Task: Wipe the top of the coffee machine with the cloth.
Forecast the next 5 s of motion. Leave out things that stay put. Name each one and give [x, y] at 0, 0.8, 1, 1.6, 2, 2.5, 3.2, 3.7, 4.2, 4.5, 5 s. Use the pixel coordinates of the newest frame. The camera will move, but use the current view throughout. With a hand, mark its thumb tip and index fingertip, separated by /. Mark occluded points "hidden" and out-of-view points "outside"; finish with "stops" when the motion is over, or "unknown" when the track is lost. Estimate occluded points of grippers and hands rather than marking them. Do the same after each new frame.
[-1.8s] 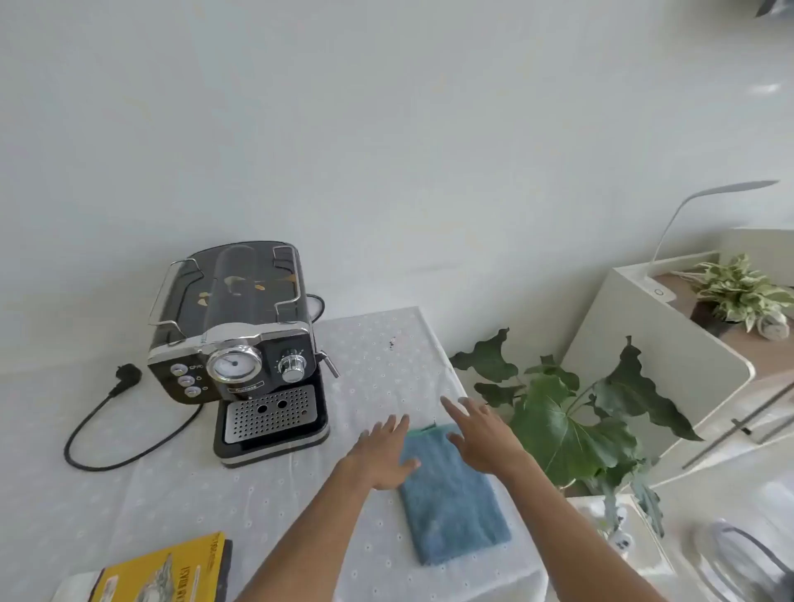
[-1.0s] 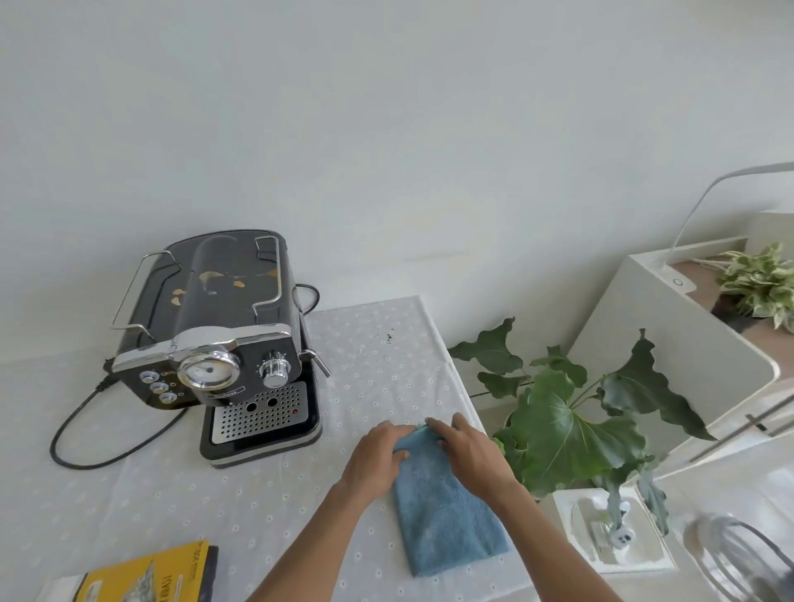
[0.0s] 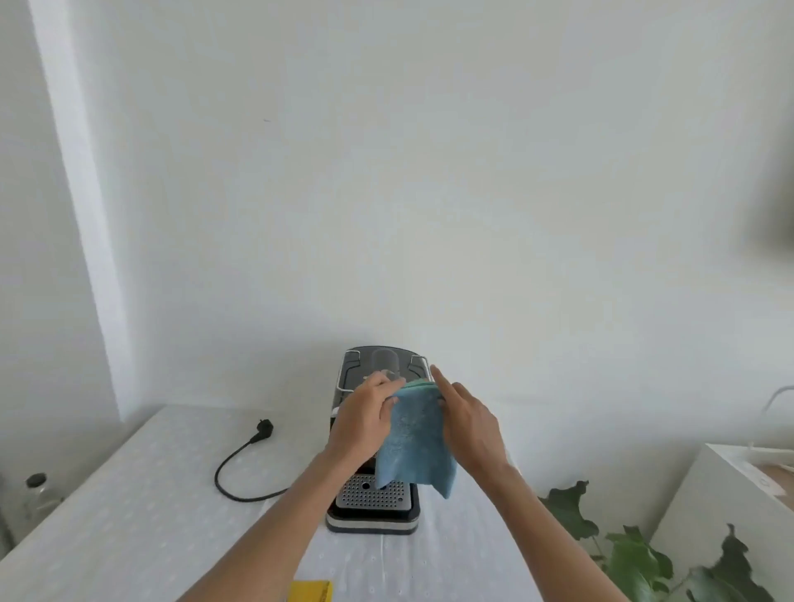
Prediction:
blue cleaning cloth: [416, 438] [380, 377] [381, 383] [383, 375] [384, 376] [383, 373] [384, 379] [386, 374] stops
left hand: [394, 396]/[405, 376] [357, 335]/[360, 316] [341, 356]/[337, 342] [345, 366]/[340, 348] [344, 363]/[341, 348] [343, 364]/[341, 349] [344, 366]/[342, 351] [343, 364]/[342, 349] [340, 366]/[340, 349] [338, 370]/[341, 359] [336, 370]/[340, 355]
right hand: [453, 405]/[437, 362] [405, 345]/[396, 318] [370, 362]/[370, 346] [361, 368]/[365, 353] [361, 375]/[361, 357] [361, 372]/[367, 352] [362, 377]/[369, 355] [364, 370]/[375, 348] [356, 370]/[368, 348] stops

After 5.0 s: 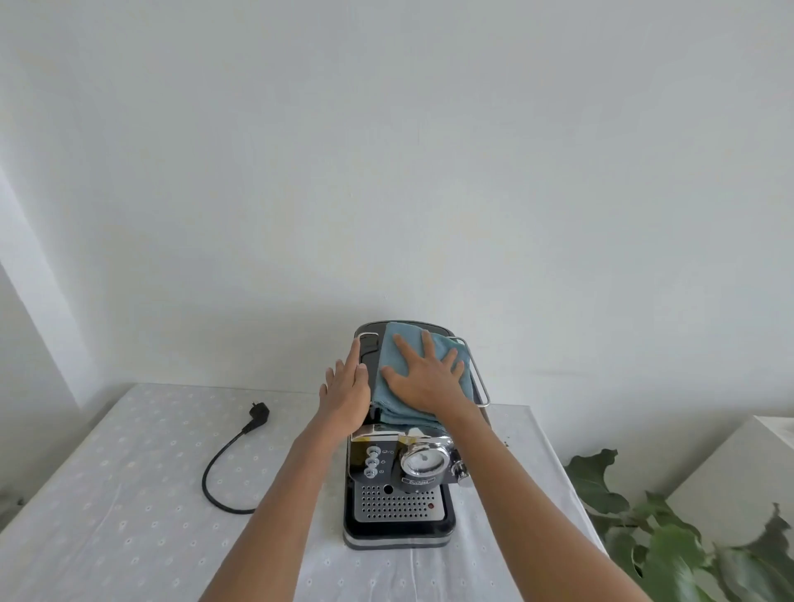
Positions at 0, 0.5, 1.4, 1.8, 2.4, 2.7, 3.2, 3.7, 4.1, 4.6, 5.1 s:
blue cleaning cloth: [422, 377] [433, 383] [431, 384] [431, 379] [432, 372] [435, 384] [433, 374] [430, 369] [442, 379] [444, 384] [440, 394]
left hand: [357, 368]/[359, 344] [360, 367]/[359, 341] [360, 366]/[359, 341] [369, 359]/[359, 336] [365, 347]/[356, 327] stops
right hand: [386, 368]/[397, 335] [396, 374]/[410, 338] [387, 378]/[400, 341] [390, 370]/[396, 336] [386, 356]/[393, 330] [389, 370]/[390, 341] [389, 359]/[391, 334] [385, 354]/[388, 331] [403, 364]/[404, 335] [405, 368]/[409, 338] [404, 381]/[395, 356]

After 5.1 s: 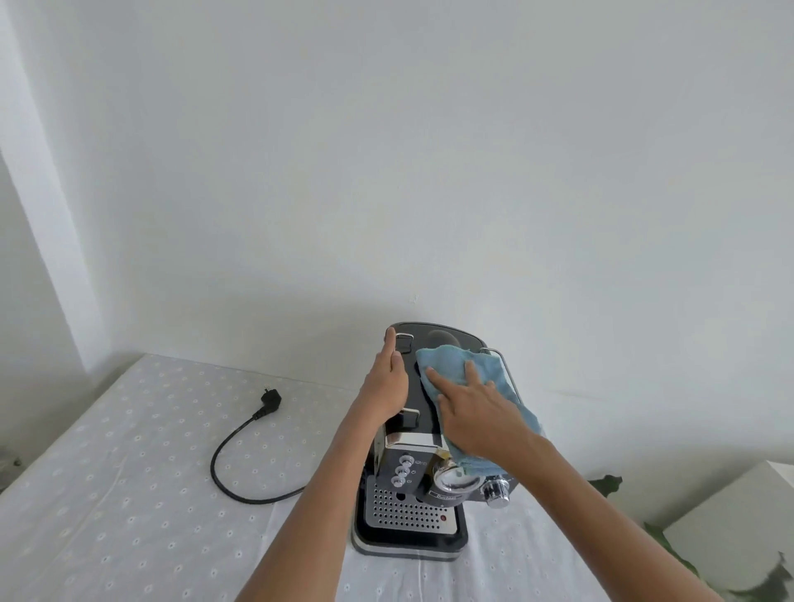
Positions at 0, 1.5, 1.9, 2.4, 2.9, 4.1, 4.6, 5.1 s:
blue cleaning cloth: [475, 408] [476, 405] [465, 367] [464, 378] [472, 383] [465, 368] stops
right hand: [439, 391]/[429, 362] [436, 388]/[432, 357] [428, 348]/[431, 323] [428, 361]/[425, 334] [442, 367]/[441, 340] [429, 349]/[431, 323] [424, 343]/[429, 319] [428, 351]/[434, 324]

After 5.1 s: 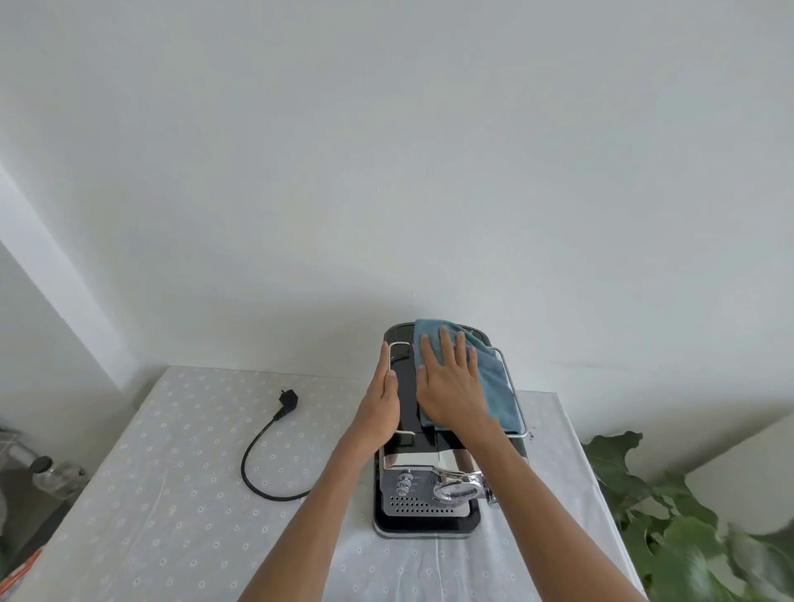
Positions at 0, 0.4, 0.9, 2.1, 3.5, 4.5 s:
blue cleaning cloth: [464, 377] [472, 385] [477, 390] [463, 364] [491, 402] [473, 393]
right hand: [425, 362]/[431, 330] [433, 370]/[437, 336] [442, 379]/[454, 342] [425, 347]/[427, 319] [460, 386]/[482, 361] [433, 384]/[431, 352]

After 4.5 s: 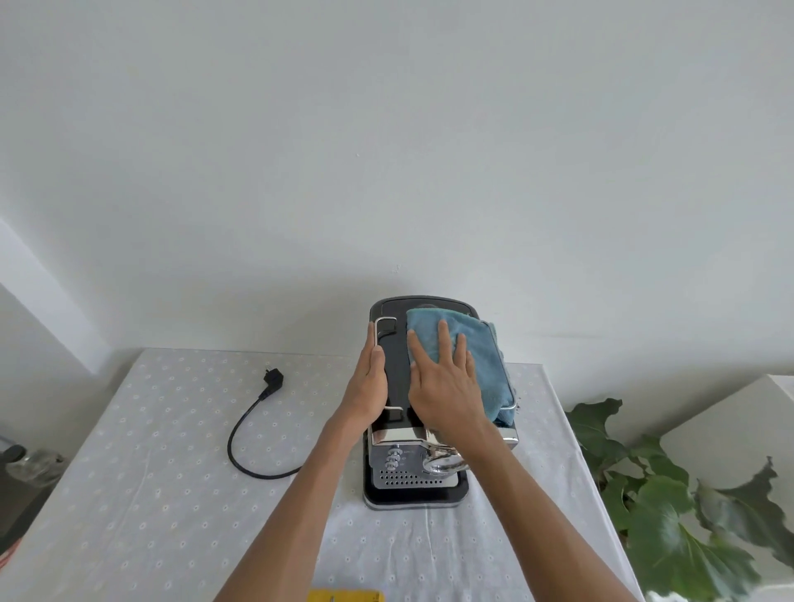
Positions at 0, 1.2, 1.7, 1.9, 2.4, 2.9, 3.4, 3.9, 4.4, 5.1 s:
blue cleaning cloth: [458, 366] [456, 360] [457, 370] [449, 352] [453, 375] [455, 382] [441, 337] [451, 333] [445, 331] [466, 373]
right hand: [417, 358]/[415, 325] [419, 342]/[423, 306] [420, 354]/[418, 317] [413, 332]/[415, 299] [417, 358]/[412, 324] [421, 369]/[416, 335] [406, 316]/[400, 292] [423, 306]/[428, 286] [412, 312]/[410, 288] [436, 355]/[455, 325]

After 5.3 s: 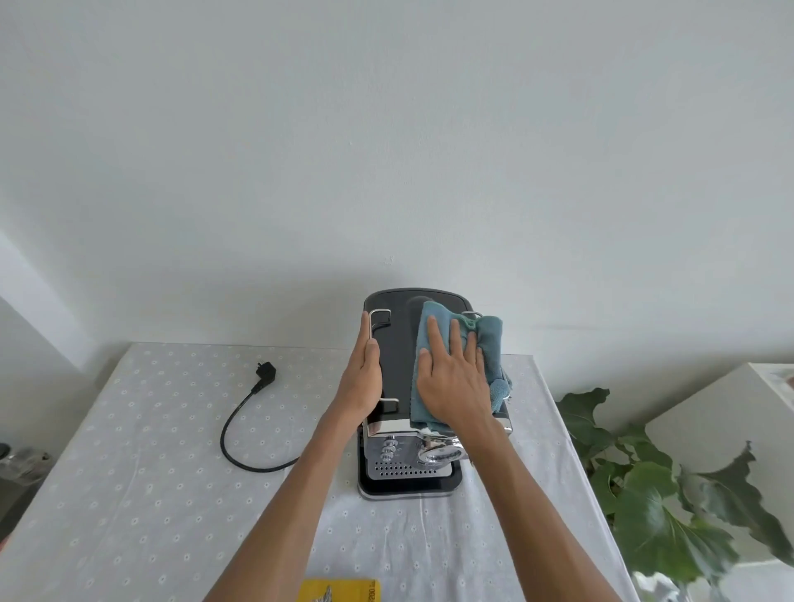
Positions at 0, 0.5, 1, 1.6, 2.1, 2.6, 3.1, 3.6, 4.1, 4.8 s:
blue cleaning cloth: [459, 367] [443, 338] [452, 357] [444, 350] [444, 353] [440, 357] [441, 355] [463, 344] [613, 386] outside
left hand: [371, 338]/[367, 310] [372, 340]/[368, 312] [371, 339]/[367, 312] [372, 338]/[367, 312] [376, 346]/[370, 317] [417, 319]/[406, 284] [432, 320]/[417, 314] [465, 293]/[464, 284] [639, 332]/[648, 296] outside/[587, 596]
right hand: [426, 348]/[435, 315] [406, 319]/[408, 291] [415, 344]/[413, 312] [408, 335]/[404, 307] [415, 338]/[406, 318] [453, 322]/[450, 311] [455, 314]/[447, 282] [496, 294]/[485, 259] [666, 337]/[664, 279] outside/[605, 578]

